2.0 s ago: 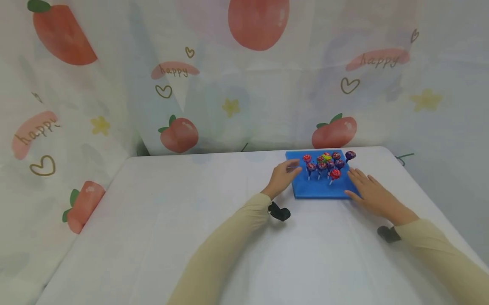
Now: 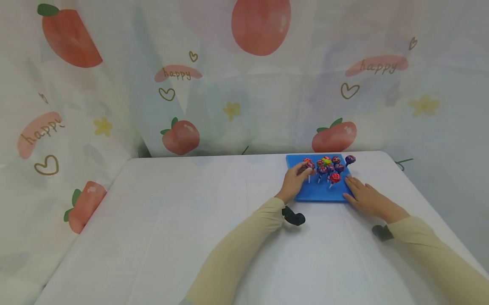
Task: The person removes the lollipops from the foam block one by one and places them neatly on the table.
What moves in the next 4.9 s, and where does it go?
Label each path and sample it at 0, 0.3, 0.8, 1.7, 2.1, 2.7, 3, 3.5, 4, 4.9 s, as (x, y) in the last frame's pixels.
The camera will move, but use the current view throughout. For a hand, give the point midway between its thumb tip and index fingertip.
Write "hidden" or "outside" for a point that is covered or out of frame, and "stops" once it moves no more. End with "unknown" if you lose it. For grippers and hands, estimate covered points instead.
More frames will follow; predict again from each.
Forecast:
purple lollipop: (310, 167) (299, 162) (272, 166) (268, 171) (268, 172) (268, 174) stops
left hand: (319, 165) (310, 163) (282, 165) (277, 168) (276, 169) (276, 171) (276, 171) (276, 172) (274, 171) (279, 161)

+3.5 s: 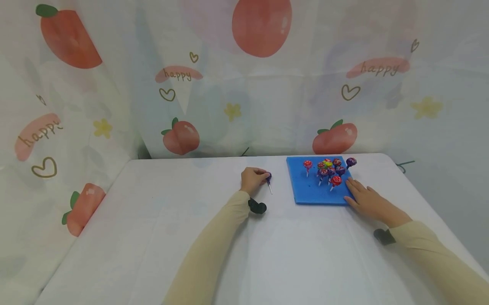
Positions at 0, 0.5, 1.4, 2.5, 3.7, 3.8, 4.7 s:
pink lollipop: (308, 165) (308, 165) (308, 165) (308, 165) (307, 163) (307, 162) (299, 158)
left hand: (277, 174) (275, 173) (280, 163) (313, 161) (316, 162) (316, 161) (308, 156)

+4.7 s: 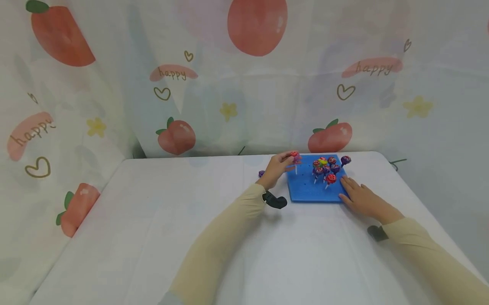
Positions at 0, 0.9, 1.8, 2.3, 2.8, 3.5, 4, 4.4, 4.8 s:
pink lollipop: (295, 157) (274, 159) (254, 171) (252, 172) (251, 174) stops
left hand: (304, 154) (284, 157) (263, 168) (263, 169) (262, 171) (261, 172) (262, 171) (259, 169) (254, 163)

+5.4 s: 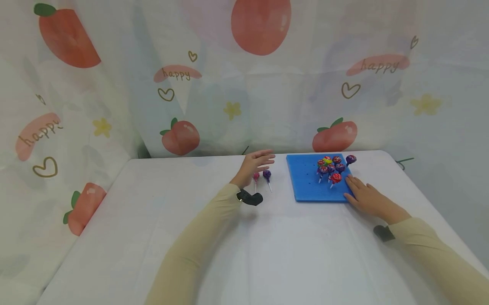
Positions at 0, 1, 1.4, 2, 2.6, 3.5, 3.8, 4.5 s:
left hand: (280, 154) (327, 171) (334, 175) (337, 177) (341, 180) (348, 178) (347, 176) (342, 170)

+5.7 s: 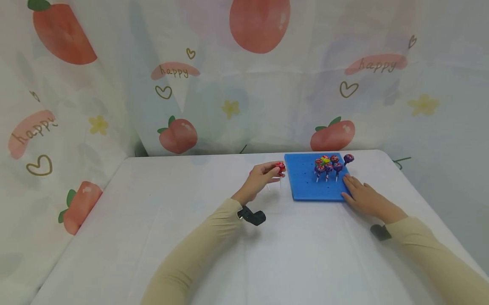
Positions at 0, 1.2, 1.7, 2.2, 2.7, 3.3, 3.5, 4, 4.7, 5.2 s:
red lollipop: (280, 168) (249, 168) (240, 170) (241, 171) (243, 173) stops
left hand: (290, 166) (258, 166) (249, 166) (249, 166) (254, 168) (253, 169) (252, 170) (253, 171) (251, 167) (248, 164)

